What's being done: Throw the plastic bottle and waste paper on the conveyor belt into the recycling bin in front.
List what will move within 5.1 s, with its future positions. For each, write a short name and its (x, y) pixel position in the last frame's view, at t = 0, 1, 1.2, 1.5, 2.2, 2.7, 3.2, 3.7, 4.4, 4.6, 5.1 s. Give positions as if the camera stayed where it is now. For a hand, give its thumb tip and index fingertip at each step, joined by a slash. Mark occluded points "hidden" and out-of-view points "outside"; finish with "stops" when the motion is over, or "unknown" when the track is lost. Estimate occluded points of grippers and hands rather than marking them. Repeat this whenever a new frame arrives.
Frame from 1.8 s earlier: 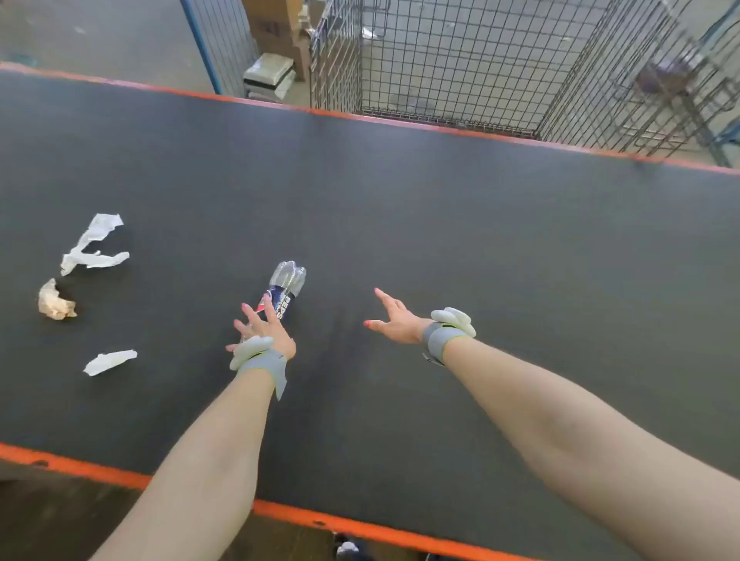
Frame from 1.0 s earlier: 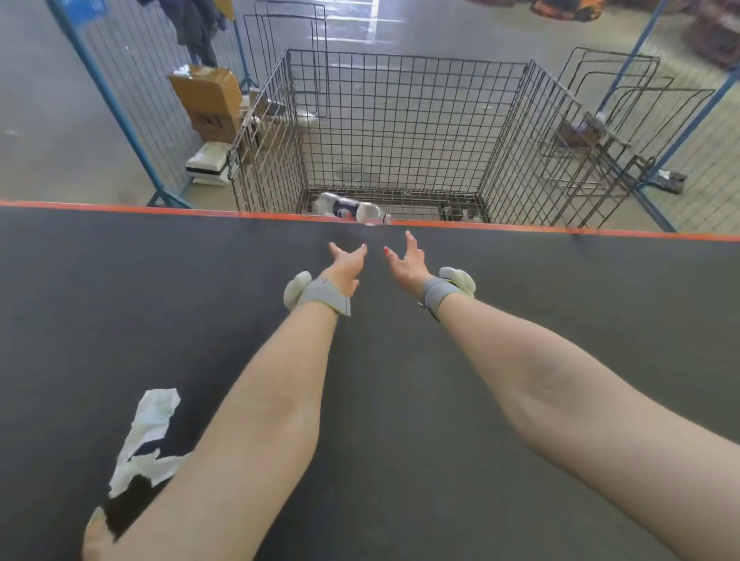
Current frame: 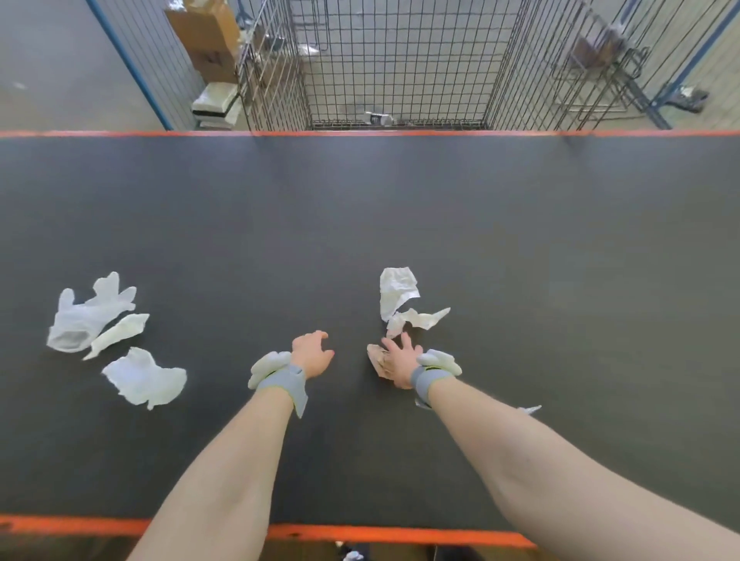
white and red labeled bottle with blue cap: hidden hidden hidden hidden outside outside (228, 301) (326, 246) (369, 92) hidden hidden
left hand: (331, 349)/(323, 334) (278, 374)/(261, 350) (279, 366)/(262, 341) (272, 368)/(250, 343) (259, 367)/(239, 349) (183, 361)/(159, 342) (185, 355)/(175, 328) (261, 295)/(252, 274) (319, 215)/(305, 201) (325, 222)/(309, 208) (317, 279)/(297, 261)
right hand: (392, 379)/(385, 337) (316, 365)/(330, 321) (315, 353)/(330, 325) (326, 350)/(334, 319) (331, 355)/(337, 321) (261, 356)/(261, 316) (230, 328)/(236, 295) (322, 261)/(347, 238) (345, 107)/(378, 107) (343, 150)/(370, 140) (360, 244)/(382, 224)

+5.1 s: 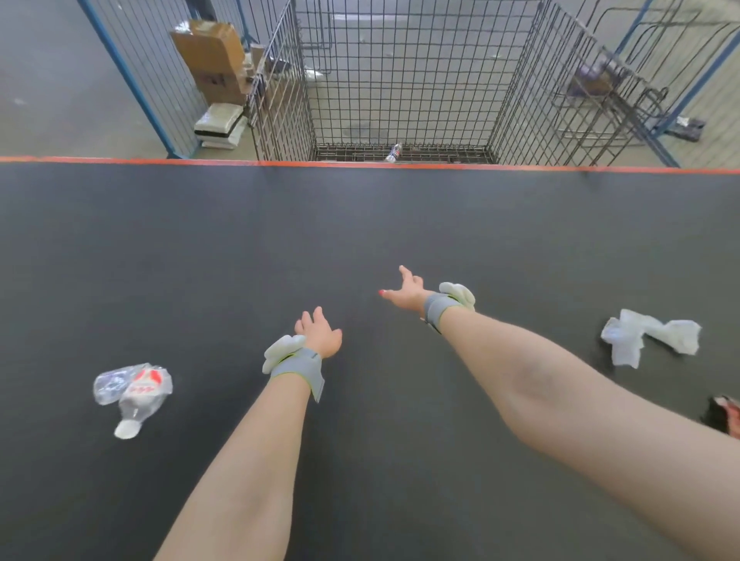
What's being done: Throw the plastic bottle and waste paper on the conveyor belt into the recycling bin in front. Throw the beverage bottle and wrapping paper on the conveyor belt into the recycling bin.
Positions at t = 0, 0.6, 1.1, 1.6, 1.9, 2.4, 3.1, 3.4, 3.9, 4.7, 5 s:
crushed clear bottle with red and white label: (136, 392) (279, 381) (362, 318) (370, 121) (391, 142) hidden hidden hidden hidden hidden hidden
water bottle with green cap and label: hidden hidden hidden hidden hidden (156, 365) (156, 365) (372, 360) (365, 334) (397, 134) hidden
left hand: (335, 330)/(313, 308) (302, 417)/(304, 364) (372, 333)/(340, 295) (377, 140)/(358, 149) (375, 190)/(331, 193) (343, 331)/(305, 312) (271, 380)/(246, 361) (270, 400)/(247, 364) (261, 418)/(242, 388) (344, 252)/(321, 233) (350, 290)/(327, 265)
right hand: (382, 292)/(403, 269) (368, 366)/(387, 332) (407, 322)/(428, 293) (410, 169)/(429, 158) (407, 183)/(427, 171) (399, 306)/(414, 285) (330, 382)/(357, 340) (355, 386)/(379, 334) (359, 361)/(374, 316) (369, 150)/(403, 143) (367, 225)/(394, 210)

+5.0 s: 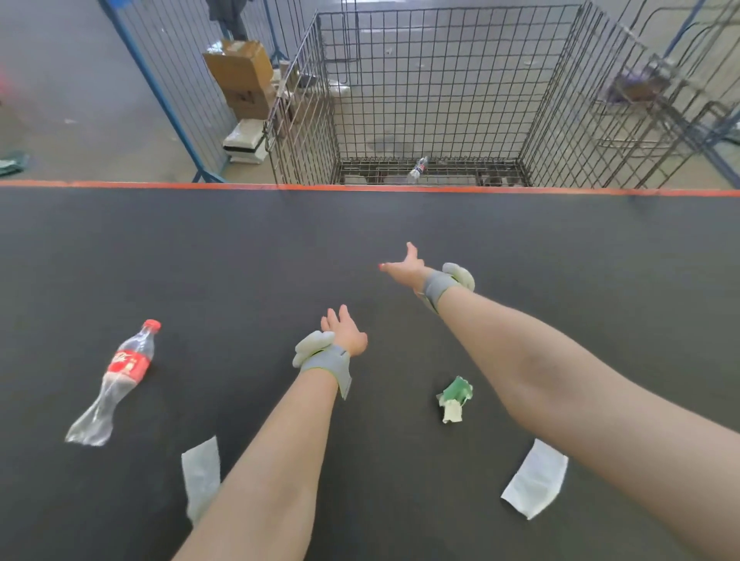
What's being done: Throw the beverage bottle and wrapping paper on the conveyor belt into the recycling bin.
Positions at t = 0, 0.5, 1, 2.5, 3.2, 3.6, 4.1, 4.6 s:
cola bottle with red cap and label: (119, 382) (119, 382) (326, 379) hidden hidden hidden hidden hidden
water bottle with blue cap and label: hidden hidden hidden (118, 428) (294, 405) (329, 387) (388, 341) (391, 160)
left hand: (360, 333)/(337, 304) (299, 422)/(267, 378) (342, 381)/(310, 356) (365, 416)/(332, 386) (314, 437)/(294, 389) (342, 407)/(329, 359) (407, 350)/(376, 315) (382, 160)/(357, 172)
right hand: (380, 264)/(411, 244) (385, 374)/(412, 340) (409, 368)/(435, 337) (390, 418)/(417, 375) (392, 434)/(418, 387) (378, 518)/(391, 433) (425, 412)/(447, 353) (411, 210)/(437, 189)

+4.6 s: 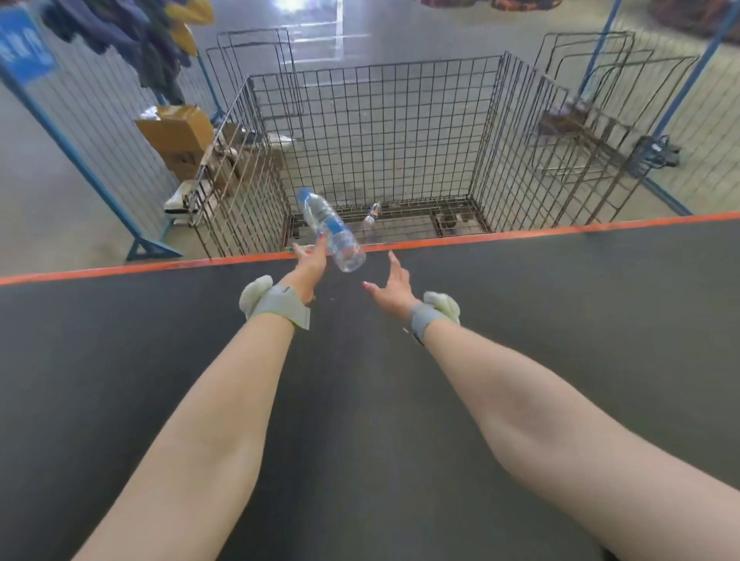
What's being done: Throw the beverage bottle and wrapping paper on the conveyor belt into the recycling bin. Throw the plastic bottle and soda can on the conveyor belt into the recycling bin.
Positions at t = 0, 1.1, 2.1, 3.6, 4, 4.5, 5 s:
left hand: (320, 232)/(293, 245) (305, 554)/(274, 539) outside (275, 490)/(257, 468) outside outside outside
right hand: (363, 284)/(391, 255) (373, 512)/(405, 448) outside (320, 444)/(352, 400) outside outside outside

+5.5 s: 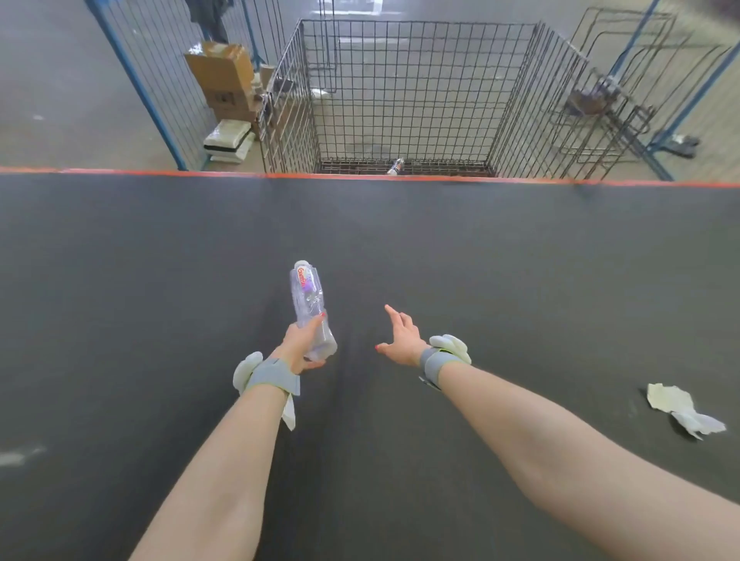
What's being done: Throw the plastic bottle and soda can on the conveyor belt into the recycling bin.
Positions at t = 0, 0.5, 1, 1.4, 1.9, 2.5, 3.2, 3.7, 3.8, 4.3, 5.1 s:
tall clear bottle with purple and red label: (311, 310) (372, 114) (372, 114) hidden hidden hidden hidden hidden hidden hidden hidden
square clear bottle with pale green label: hidden hidden hidden (58, 414) (58, 414) (326, 421) (382, 356) (394, 278) (399, 227) (375, 163) hidden
left hand: (327, 317)/(317, 327) (379, 159)/(356, 156) (369, 235)/(343, 241) (332, 350)/(307, 340) (300, 404)/(286, 388) (270, 412)/(243, 391) (253, 398)/(223, 370) (292, 323)/(274, 320) (304, 297)/(286, 293) (339, 282)/(321, 271) (345, 395)/(322, 371)
right hand: (378, 344)/(388, 306) (392, 200)/(411, 172) (381, 241)/(402, 211) (381, 336)/(394, 323) (364, 416)/(385, 387) (299, 435)/(334, 379) (377, 366)/(392, 318) (381, 281)/(411, 260) (386, 226)/(416, 221) (377, 204)/(404, 196) (454, 410)/(472, 369)

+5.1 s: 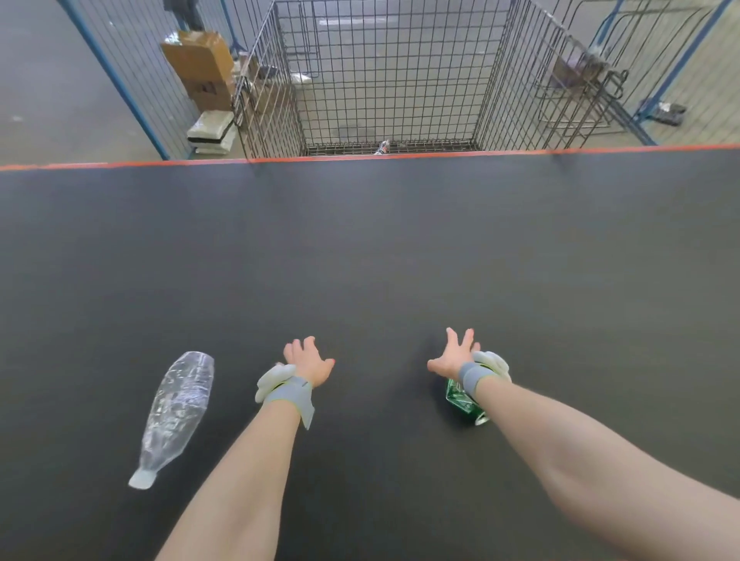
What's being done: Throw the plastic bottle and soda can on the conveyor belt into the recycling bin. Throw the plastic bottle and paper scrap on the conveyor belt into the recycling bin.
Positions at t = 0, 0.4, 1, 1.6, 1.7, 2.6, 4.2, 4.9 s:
unlabeled clear bottle with white cap: (175, 414) (271, 378) (346, 229) (371, 117) hidden hidden hidden hidden
wide bottle with yellow cap: hidden hidden hidden hidden hidden (123, 407) (339, 122) hidden
left hand: (330, 359)/(309, 338) (288, 408)/(258, 359) (348, 230)/(352, 237) (346, 210)/(320, 214) (340, 233)/(313, 231) (261, 393)/(224, 362) (359, 116)/(342, 134) (332, 278)/(298, 272)
right hand: (434, 368)/(452, 330) (410, 351)/(421, 313) (418, 261)/(436, 236) (378, 204)/(395, 179) (376, 219)/(393, 192) (356, 359)/(369, 320) (386, 209)/(402, 184) (372, 280)/(386, 253)

